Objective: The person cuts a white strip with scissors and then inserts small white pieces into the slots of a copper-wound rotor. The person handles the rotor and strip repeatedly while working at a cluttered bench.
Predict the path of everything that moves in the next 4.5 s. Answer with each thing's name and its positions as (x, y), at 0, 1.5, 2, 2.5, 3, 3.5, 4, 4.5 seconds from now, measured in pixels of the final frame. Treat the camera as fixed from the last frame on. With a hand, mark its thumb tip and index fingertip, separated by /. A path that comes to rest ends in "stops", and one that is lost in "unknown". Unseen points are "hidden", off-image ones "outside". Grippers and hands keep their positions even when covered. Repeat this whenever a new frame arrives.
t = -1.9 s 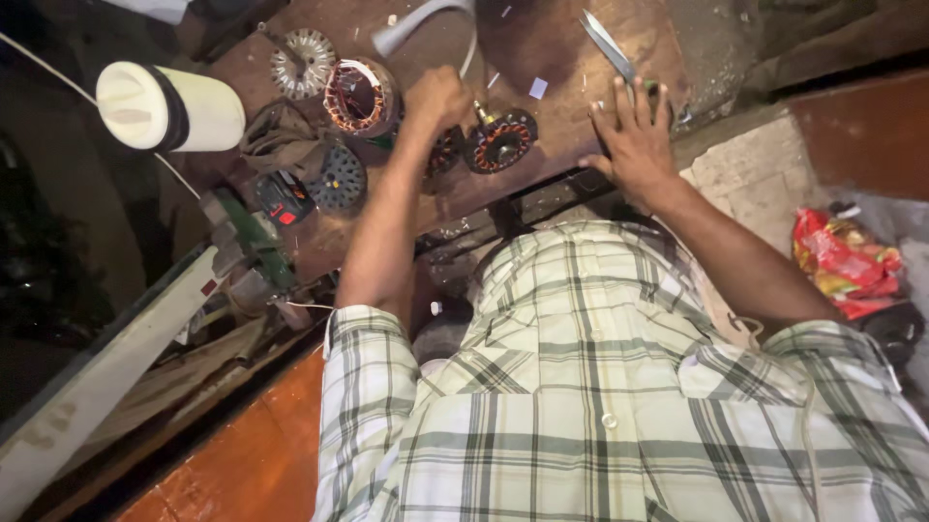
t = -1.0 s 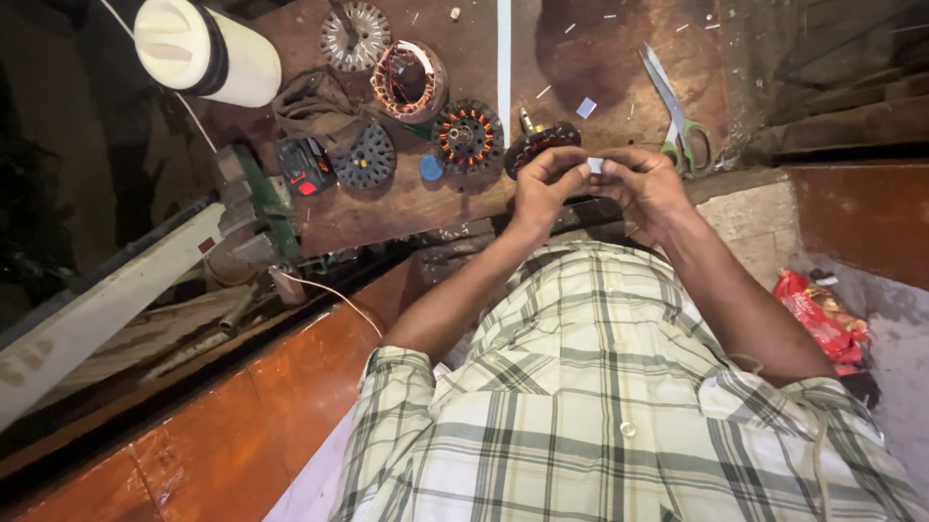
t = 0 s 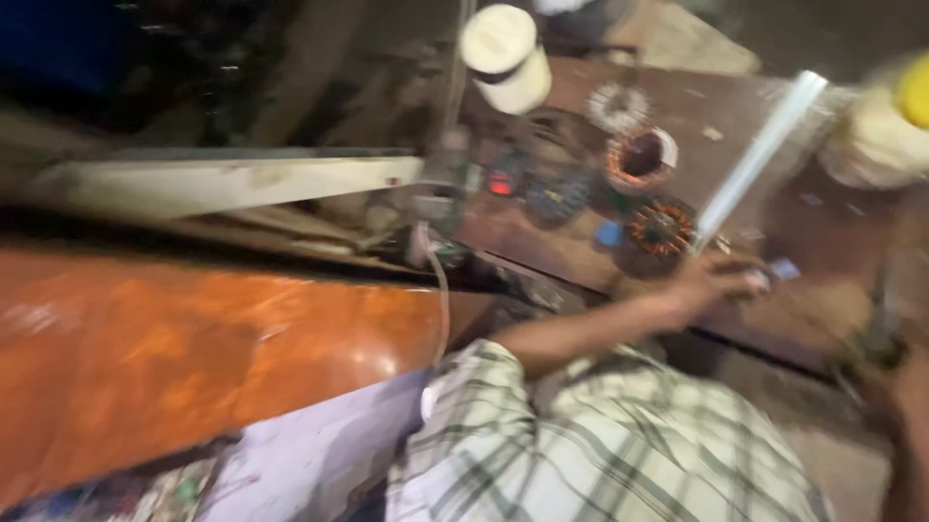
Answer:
green-handled scissors: (881, 312) (752, 286) (841, 249) stops
small white piece: (758, 281) (735, 254) (736, 280) (735, 288) (735, 291) (729, 292) (731, 290) (740, 290)
left hand: (757, 277)/(764, 263) (729, 254)/(735, 243) (726, 279)/(734, 269) (727, 287)/(736, 278) (727, 290)/(735, 278) (721, 292)/(729, 278) (722, 287)/(727, 268) (731, 293)/(733, 260)
right hand: (836, 349)/(870, 334) (711, 339)/(756, 273) (758, 289)/(751, 279) (757, 293)/(757, 284) (751, 297)/(747, 289) (748, 302)/(748, 287) (748, 294)/(740, 285) (748, 290)/(742, 285)

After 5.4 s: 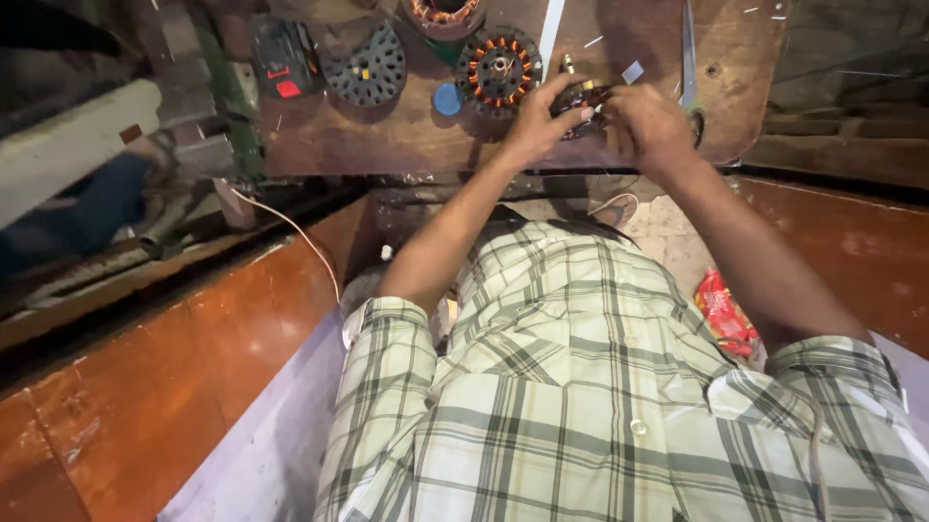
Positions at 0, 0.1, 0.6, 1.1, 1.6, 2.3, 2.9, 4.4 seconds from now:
copper-wound rotor with shaft: (581, 107) (582, 109) (579, 113) (581, 111) (584, 110) (589, 127) (606, 115) (613, 104)
left hand: (590, 113)/(587, 81) (591, 113)/(590, 82) (590, 115)/(589, 86) (589, 108)/(585, 90) (589, 112)/(590, 90) (582, 150)/(593, 125) (594, 178)/(568, 102) (599, 164)/(564, 89)
right hand: (611, 114)/(609, 105) (610, 119)/(604, 107) (611, 121)/(606, 112) (612, 111)/(606, 103) (610, 107)/(615, 91) (608, 140)/(606, 110) (609, 109)/(609, 94) (585, 122)/(619, 82)

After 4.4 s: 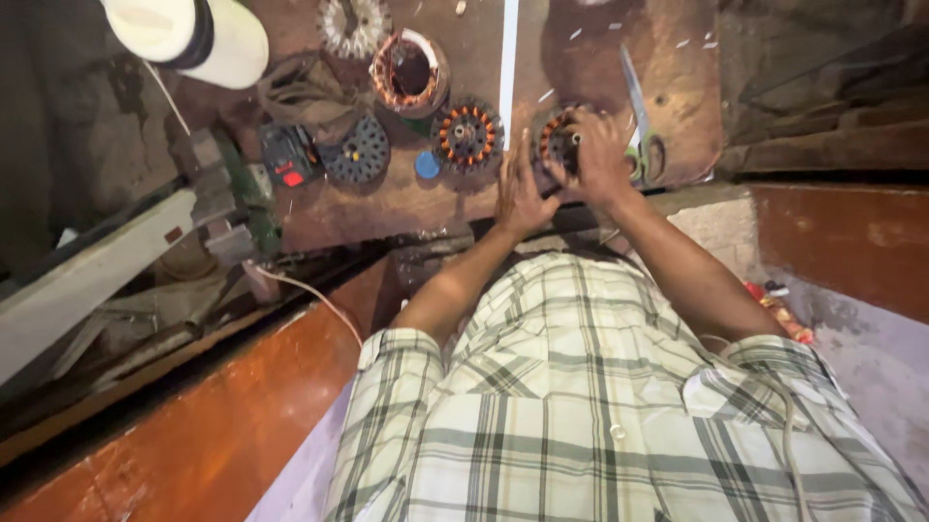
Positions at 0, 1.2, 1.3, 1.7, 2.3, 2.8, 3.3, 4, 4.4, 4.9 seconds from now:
copper-wound rotor with shaft: (566, 142) (558, 135) (567, 132) (559, 128) (591, 130) (599, 103) (530, 192) (481, 248) (475, 196) (477, 109)
left hand: (570, 194)/(523, 135) (554, 188)/(513, 135) (553, 184)/(520, 129) (551, 174)/(509, 125) (569, 182)/(549, 133) (584, 133)/(574, 87) (524, 214)/(524, 199) (501, 245)/(508, 225) (482, 211)/(481, 195) (501, 112)/(495, 99)
right hand: (548, 160)/(570, 122) (546, 158)/(569, 110) (555, 156)/(573, 106) (554, 166)/(562, 163) (578, 102)/(582, 92) (593, 125)/(591, 118) (532, 224)/(526, 216) (508, 272)/(504, 264) (500, 200)/(495, 197) (511, 124)/(506, 111)

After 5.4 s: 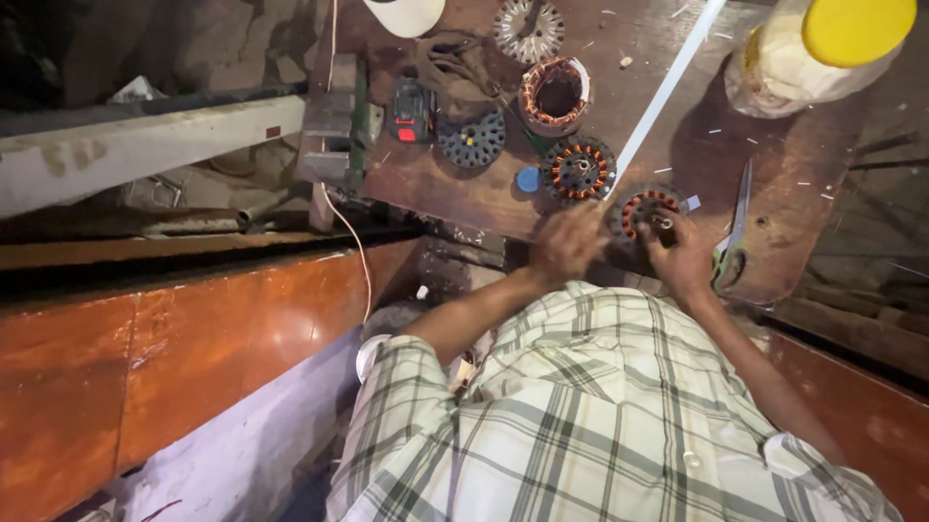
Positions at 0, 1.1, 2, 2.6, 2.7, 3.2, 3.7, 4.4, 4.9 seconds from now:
green-handled scissors: (736, 233) (736, 233) (736, 233) (736, 233) (736, 233) (765, 207) (712, 276) (693, 276) (686, 274)
copper-wound rotor with shaft: (649, 218) (620, 87) (624, 53) stops
copper-wound rotor with shaft: (579, 170) (579, 170) (593, 238) (616, 197) (635, 191) (626, 192) stops
long white strip: (668, 84) (668, 84) (706, 93) (691, 156) (743, 119) (688, 166) (649, 184) (664, 195) (667, 198)
left hand: (605, 240)/(599, 210) (514, 213)/(493, 197) (588, 246)/(578, 223) (621, 192)/(602, 179) (636, 201)/(612, 156) (676, 223)/(684, 214) (660, 230)/(660, 224) (662, 241)/(659, 235) (661, 240)/(662, 236)
right hand: (647, 227)/(656, 214) (629, 116)/(640, 97) (611, 191)/(619, 165) (706, 231)/(711, 231) (742, 215)/(748, 210) (707, 250)/(739, 232) (657, 301)/(680, 274) (635, 300)/(655, 268) (628, 298)/(650, 270)

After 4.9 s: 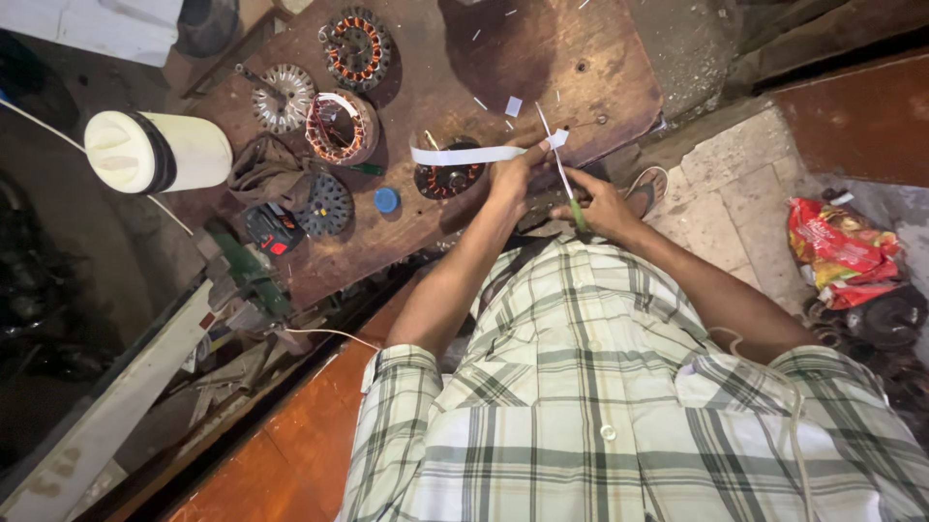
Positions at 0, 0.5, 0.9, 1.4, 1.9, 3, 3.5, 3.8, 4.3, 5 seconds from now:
green-handled scissors: (565, 177) (566, 171) (564, 170) (568, 171) (566, 174) (567, 174) (565, 177) (576, 158) (618, 82) (618, 82)
long white strip: (462, 157) (462, 163) (464, 163) (473, 165) (477, 161) (485, 160) (497, 154) (485, 138) (482, 72) (482, 72)
bunch of small white pieces: hidden (564, 124) (564, 124) (564, 124) (564, 124) (564, 124) (564, 124) (564, 124) (576, 131) (564, 149)
left hand: (548, 142)/(550, 134) (544, 140)/(545, 132) (546, 139)/(544, 131) (541, 139)/(544, 131) (543, 141)/(542, 131) (538, 139)/(538, 129) (541, 144)/(540, 136) (540, 120)/(540, 110) (532, 127)/(534, 124) (547, 156)/(556, 143)
right hand: (556, 217)/(564, 171) (560, 215)/(565, 172) (558, 214)/(567, 167) (563, 215)/(571, 168) (560, 217)/(566, 167) (559, 219)/(567, 168) (559, 219)/(564, 165) (563, 206)/(575, 138) (561, 180)/(560, 141) (566, 147)/(564, 142)

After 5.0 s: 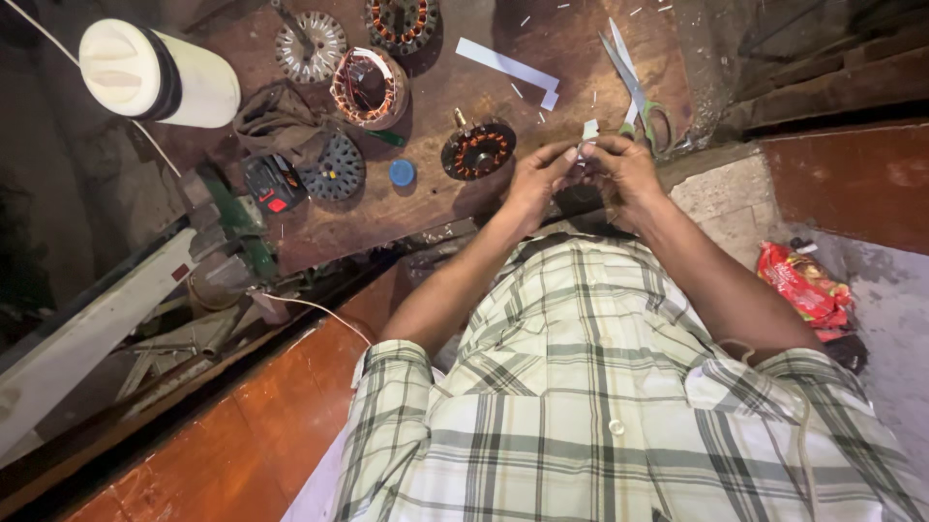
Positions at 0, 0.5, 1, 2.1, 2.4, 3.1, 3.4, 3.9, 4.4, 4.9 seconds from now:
bunch of small white pieces: (584, 151) (580, 151) (581, 147) (582, 153) (583, 163) (582, 147) (582, 149) (583, 150) (583, 162) (584, 182)
left hand: (570, 153)/(579, 142) (573, 149)/(578, 144) (569, 149)/(567, 141) (573, 153)/(574, 142) (577, 166)/(576, 150) (568, 151)/(574, 147) (574, 156)/(580, 151) (580, 154)/(584, 147) (581, 169)/(583, 164) (582, 184)/(581, 179)
right hand: (590, 147)/(588, 142) (591, 149)/(587, 133) (597, 144)/(592, 125) (599, 150)/(592, 138) (601, 166)/(590, 144) (592, 146)/(592, 132) (589, 156)/(589, 140) (596, 153)/(590, 143) (592, 167)/(590, 156) (587, 184)/(586, 173)

